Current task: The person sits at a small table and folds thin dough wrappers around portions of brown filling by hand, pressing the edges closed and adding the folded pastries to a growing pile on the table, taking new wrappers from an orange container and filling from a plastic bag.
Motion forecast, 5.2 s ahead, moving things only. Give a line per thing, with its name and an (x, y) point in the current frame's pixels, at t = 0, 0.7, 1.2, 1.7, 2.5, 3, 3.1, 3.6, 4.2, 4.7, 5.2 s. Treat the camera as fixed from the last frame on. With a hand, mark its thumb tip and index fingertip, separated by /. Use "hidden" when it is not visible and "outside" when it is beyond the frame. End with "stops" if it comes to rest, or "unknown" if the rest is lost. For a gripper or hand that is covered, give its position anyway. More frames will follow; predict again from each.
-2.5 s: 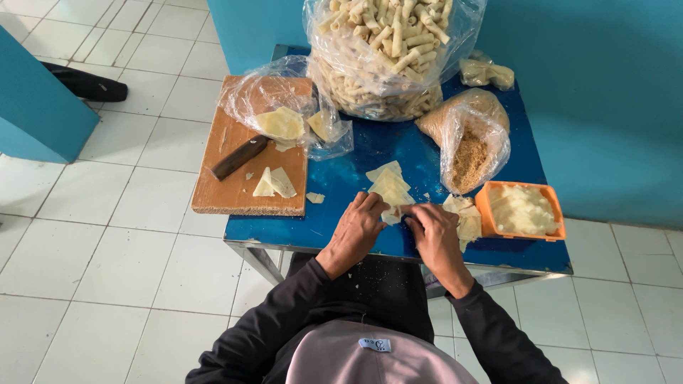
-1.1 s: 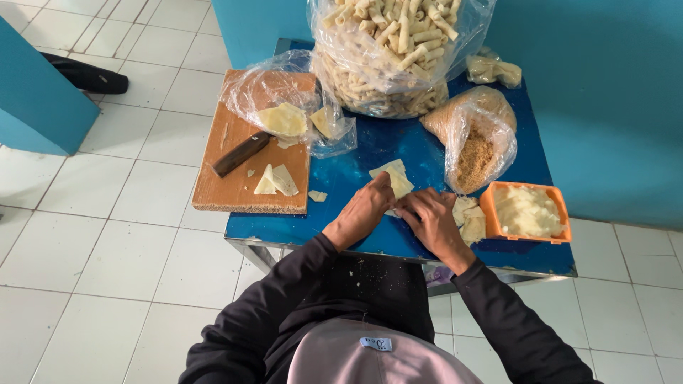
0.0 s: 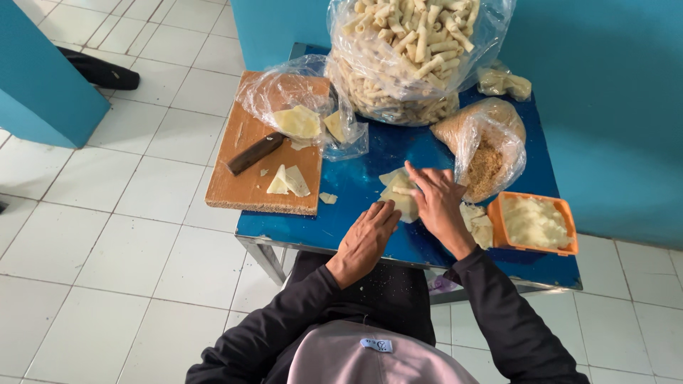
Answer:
left hand: (394, 228)/(399, 212) (390, 229)/(398, 210) (385, 213)/(375, 200) (383, 205)/(379, 204) (390, 215)/(394, 201) (392, 221)/(395, 204) (392, 222)/(396, 205) (396, 221)/(397, 204) (389, 200)/(395, 200) stops
right hand: (414, 192)/(404, 164) (502, 34)/(503, 18) (482, 166)/(480, 175) (454, 180)/(452, 186) (440, 228)/(419, 209) (415, 214)/(419, 211) (412, 215)/(412, 209) (410, 205)/(412, 203) (402, 212)/(405, 208) (401, 208)/(403, 205) (402, 206)/(405, 201)

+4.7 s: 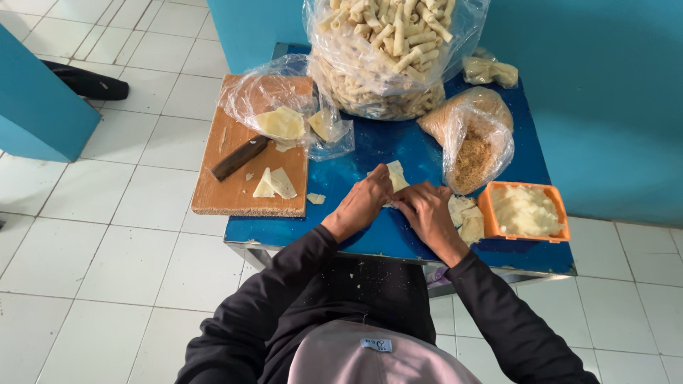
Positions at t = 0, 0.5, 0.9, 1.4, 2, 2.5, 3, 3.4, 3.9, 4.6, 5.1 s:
thin pale dough wrapper: (393, 197) (393, 197) (392, 187) (398, 179) hidden hidden hidden hidden hidden hidden hidden
left hand: (387, 197)/(386, 195) (384, 194)/(386, 190) (383, 218)/(389, 201) (386, 218)/(389, 201) (384, 215)/(389, 200) (380, 201)/(369, 189) (373, 196)/(371, 188) (378, 185)/(377, 180) (383, 204)/(384, 185) (388, 206)/(387, 191) (390, 210)/(388, 193)
right hand: (395, 204)/(397, 201) (395, 201)/(399, 196) (413, 200)/(398, 175) (400, 180)/(403, 145) (482, 27)/(480, 18) (478, 164)/(476, 171) (451, 160)/(452, 171) (391, 195)/(391, 191) (425, 222)/(405, 195) (429, 216)/(412, 198) (405, 201)/(403, 196)

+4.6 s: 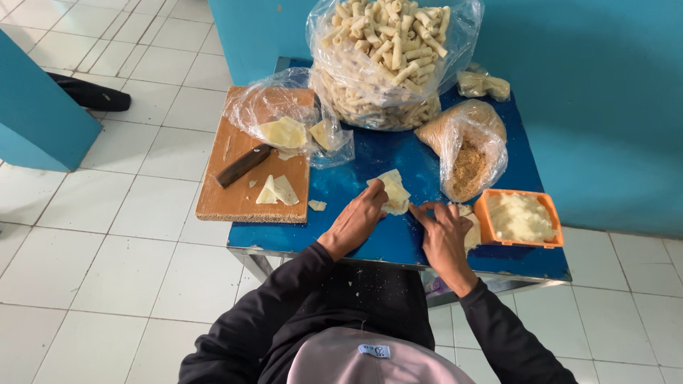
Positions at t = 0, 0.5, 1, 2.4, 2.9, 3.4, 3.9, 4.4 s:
thin pale dough wrapper: (394, 194) (392, 198) (392, 195) (395, 181) (435, 146) hidden hidden hidden
left hand: (387, 215)/(386, 200) (389, 219)/(386, 202) (383, 192)/(386, 191) (372, 209)/(381, 198) (372, 209)/(381, 198) (379, 203)/(371, 195) (380, 201)/(378, 195) (380, 198)/(378, 187)
right hand: (426, 225)/(410, 207) (403, 210)/(401, 205) (398, 200)/(397, 197) (412, 191)/(398, 168) (430, 147)/(443, 124) (479, 118)/(469, 123) (472, 171)/(468, 176) (401, 193)/(396, 191)

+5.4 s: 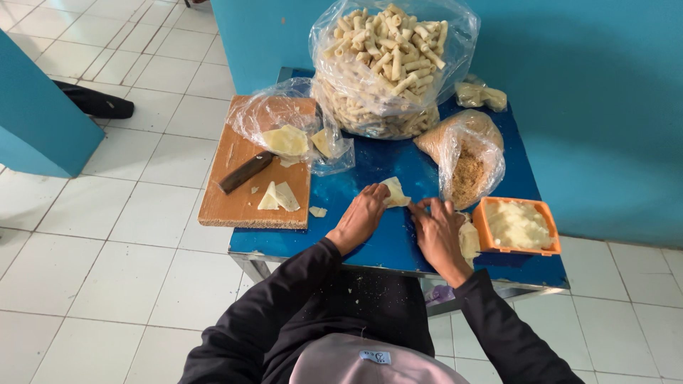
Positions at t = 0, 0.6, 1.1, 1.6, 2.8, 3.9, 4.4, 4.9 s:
thin pale dough wrapper: (395, 195) (394, 194) (392, 196) (394, 195) (396, 195) (386, 223) (362, 201) (367, 208)
left hand: (385, 204)/(386, 195) (386, 202)/(386, 201) (388, 205)/(384, 202) (387, 192)/(384, 193) (393, 205)/(386, 174) (373, 197)/(375, 189) (354, 199)/(351, 197) (362, 194)/(358, 191)
right hand: (416, 219)/(409, 205) (401, 202)/(404, 199) (394, 207)/(397, 202) (398, 201)/(397, 195) (411, 193)/(402, 187) (391, 212)/(387, 207) (397, 215)/(381, 207) (396, 250)/(409, 209)

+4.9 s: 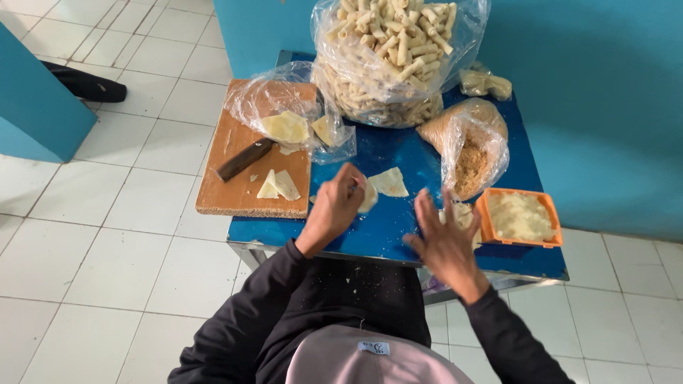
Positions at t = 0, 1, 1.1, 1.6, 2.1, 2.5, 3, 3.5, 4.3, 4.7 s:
thin pale dough wrapper: (367, 197) (378, 219) stops
left hand: (362, 183)/(359, 180) (367, 216)/(367, 196) (360, 216)/(364, 196) (358, 222)/(360, 201) (371, 227)/(370, 204) (372, 239)/(372, 217) (374, 242)/(373, 225) (365, 217)/(369, 215) (369, 220)/(367, 219) (372, 221)/(372, 215)
right hand: (395, 240)/(409, 198) (429, 231)/(422, 222) (412, 226)/(410, 220) (382, 221)/(384, 217) (389, 226)/(395, 222) (393, 229)/(399, 225) (385, 233)/(382, 225) (379, 219)/(380, 216) (379, 225)/(381, 218) (383, 222)/(386, 216)

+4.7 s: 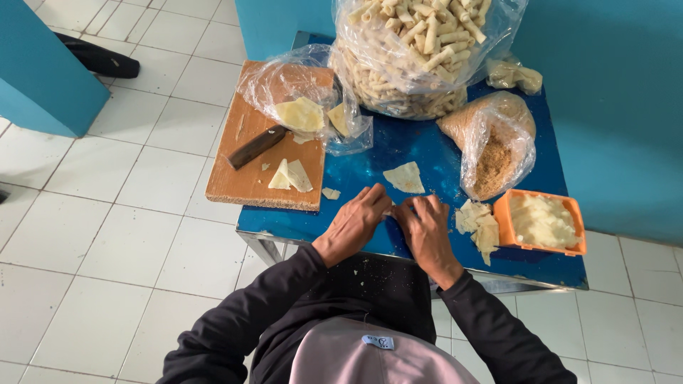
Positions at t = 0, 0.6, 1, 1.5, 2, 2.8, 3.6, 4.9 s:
thin pale dough wrapper: (388, 210) (387, 197) (398, 192) hidden hidden hidden hidden hidden
left hand: (383, 214)/(384, 208) (376, 197)/(380, 182) (404, 200)/(401, 191) (450, 1)/outside (389, 169)/(380, 158) (392, 173)/(391, 163) (396, 184)/(402, 168) (402, 169)/(406, 168)
right hand: (394, 215)/(397, 209) (397, 206)/(396, 194) (410, 203)/(406, 198) (499, 171)/(491, 164) (479, 148)/(481, 159) (414, 179)/(404, 172) (420, 184)/(429, 183) (415, 169)/(418, 171)

